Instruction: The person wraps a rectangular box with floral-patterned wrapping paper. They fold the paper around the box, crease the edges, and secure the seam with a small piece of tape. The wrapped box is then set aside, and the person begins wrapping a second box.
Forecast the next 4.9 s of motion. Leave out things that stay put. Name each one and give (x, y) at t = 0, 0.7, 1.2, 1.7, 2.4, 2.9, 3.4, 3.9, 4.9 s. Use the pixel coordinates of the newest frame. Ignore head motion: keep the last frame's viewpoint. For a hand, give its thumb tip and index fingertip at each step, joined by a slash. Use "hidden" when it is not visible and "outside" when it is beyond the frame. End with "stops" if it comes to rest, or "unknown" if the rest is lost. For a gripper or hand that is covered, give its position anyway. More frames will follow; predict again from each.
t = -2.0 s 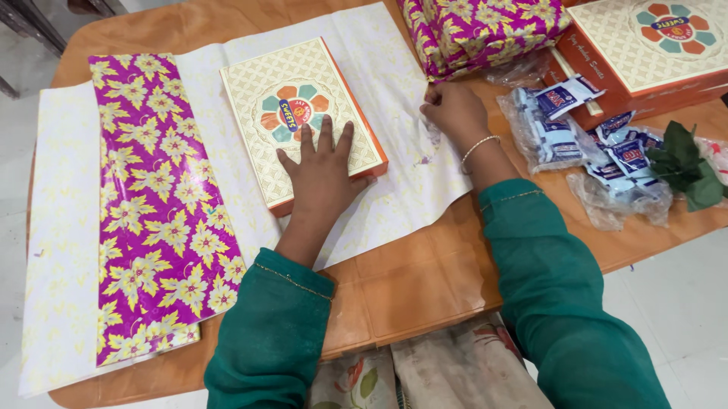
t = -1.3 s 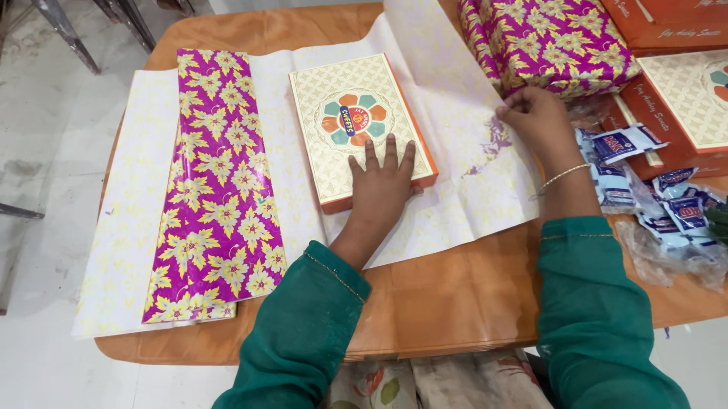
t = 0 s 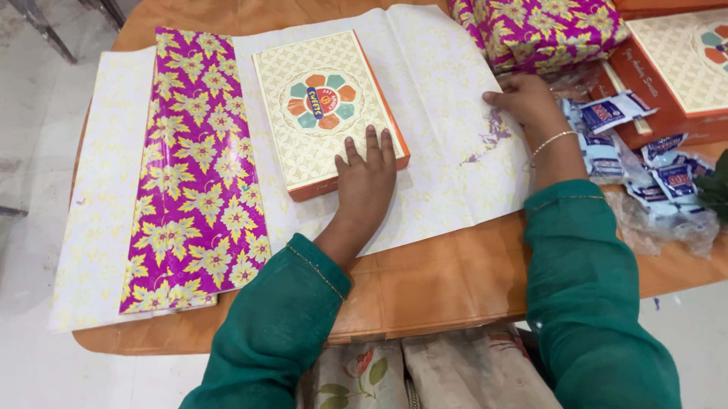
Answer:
magenta floral wrapping paper sheet: (353, 142) (364, 143) (356, 145) (347, 143) (347, 143) (347, 143) (348, 149) (347, 155) (378, 129)
left hand: (378, 163)/(382, 131) (384, 168)/(393, 137) (332, 127)/(287, 93) (327, 133)/(287, 103) (325, 136)/(288, 106) (313, 127)/(273, 106) (257, 153)/(252, 150) (277, 63)/(278, 53) (310, 102)/(281, 83)
right hand: (485, 98)/(493, 94) (500, 81)/(508, 60) (514, 95)/(527, 76) (359, 121)/(382, 86) (386, 127)/(386, 91) (330, 134)/(336, 95) (328, 139)/(335, 103) (334, 122)/(335, 105) (426, 82)/(430, 61)

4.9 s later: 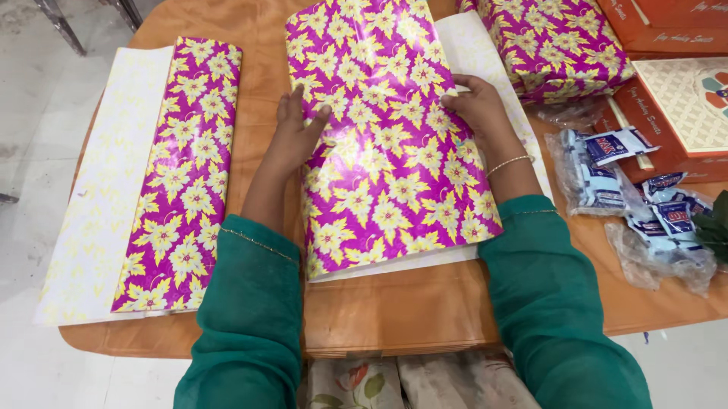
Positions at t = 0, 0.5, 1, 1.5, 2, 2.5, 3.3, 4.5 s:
left hand: (327, 109)/(299, 88) (334, 123)/(306, 93) (354, 141)/(340, 94) (403, 166)/(407, 129) (420, 188)/(421, 144) (421, 200)/(416, 157) (310, 96)/(302, 78) (336, 127)/(321, 86)
right hand: (442, 100)/(446, 80) (436, 118)/(442, 96) (428, 129)/(435, 107) (422, 131)/(431, 108) (424, 109)/(433, 91) (384, 142)/(386, 109) (376, 160)/(384, 110) (377, 154)/(388, 109)

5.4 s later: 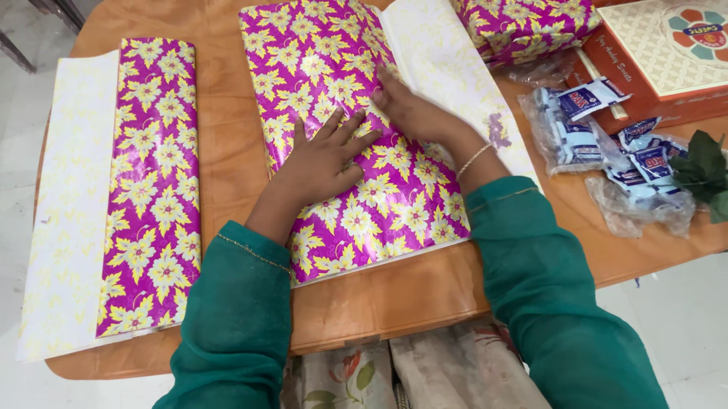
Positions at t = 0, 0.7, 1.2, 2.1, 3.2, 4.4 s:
left hand: (360, 173)/(376, 134) (410, 204)/(410, 147) (416, 211)/(407, 140) (416, 207)/(403, 138) (370, 134)/(373, 95) (359, 170)/(347, 109)
right hand: (380, 95)/(386, 68) (399, 71)/(390, 69) (410, 74)/(384, 81) (410, 73)/(375, 87) (373, 61)/(369, 55) (357, 127)/(387, 72)

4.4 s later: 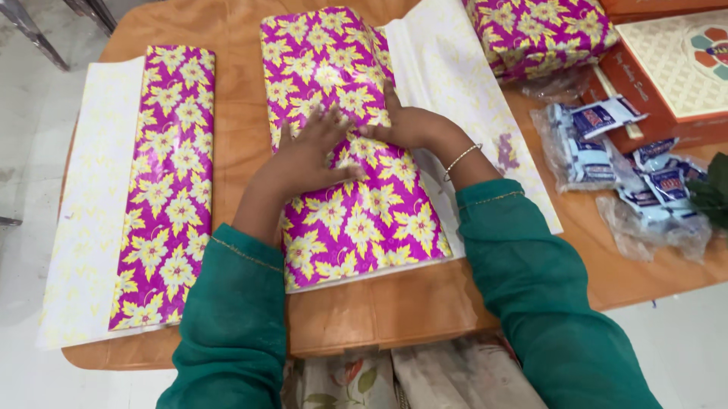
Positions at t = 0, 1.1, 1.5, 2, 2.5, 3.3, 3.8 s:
magenta floral wrapping paper sheet: (364, 145) (361, 137) stops
left hand: (362, 177)/(352, 115) (372, 181)/(377, 129) (435, 240)/(439, 193) (463, 311)/(445, 269) (429, 212)/(426, 182) (429, 229)/(426, 187) (431, 230)/(431, 186)
right hand: (362, 133)/(395, 78) (408, 110)/(395, 102) (441, 88)/(406, 93) (432, 85)/(400, 92) (428, 88)/(399, 93) (425, 165)/(415, 177) (419, 162)/(415, 171)

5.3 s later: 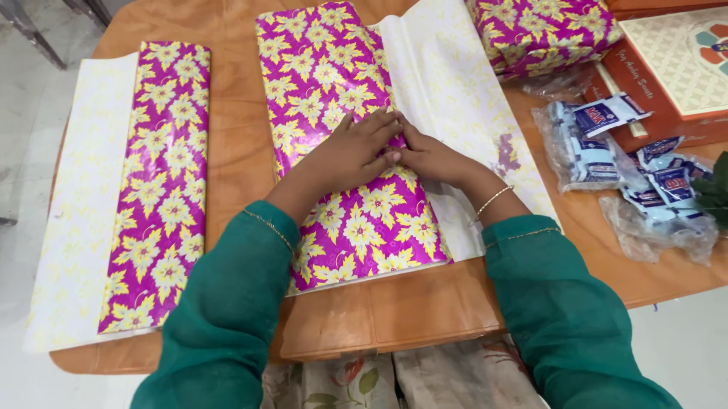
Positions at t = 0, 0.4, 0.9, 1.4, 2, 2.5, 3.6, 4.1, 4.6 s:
left hand: (397, 158)/(399, 124) (404, 180)/(405, 141) (408, 179)/(408, 140) (406, 178)/(403, 143) (412, 182)/(413, 142) (413, 187)/(415, 143) (321, 243)/(333, 212) (419, 217)/(419, 162) (427, 222)/(417, 174)
right hand: (388, 154)/(398, 110) (412, 120)/(400, 105) (366, 25)/(354, 60) outside/(349, 13) (434, 99)/(397, 113) (432, 148)/(416, 141) (403, 181)/(412, 143) (429, 155)/(426, 131) (437, 141)/(417, 129)

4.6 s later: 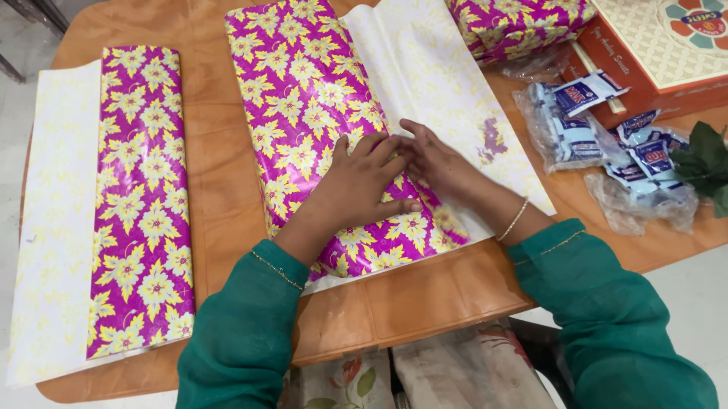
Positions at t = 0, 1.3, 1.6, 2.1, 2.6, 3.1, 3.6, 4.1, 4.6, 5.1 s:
magenta floral wrapping paper sheet: (341, 134) (328, 143) (328, 139) (326, 141) (325, 137) (325, 145) (329, 138) (317, 143) stops
left hand: (417, 210)/(403, 162) (412, 212)/(416, 174) (410, 212)/(421, 177) (417, 221)/(413, 175) (420, 269)/(415, 227) (298, 119)/(251, 88) (289, 122)/(240, 102) (291, 115)/(259, 76) (322, 157)/(308, 115) (211, 99)/(232, 92)
right hand: (421, 127)/(400, 117) (363, 160)/(349, 134) (347, 162)/(337, 141) (361, 135)/(352, 119) (333, 158)/(320, 140) (323, 183)/(315, 166) (310, 190)/(301, 170) (312, 238)/(295, 208) (339, 128)/(343, 78) (349, 139)/(354, 95)

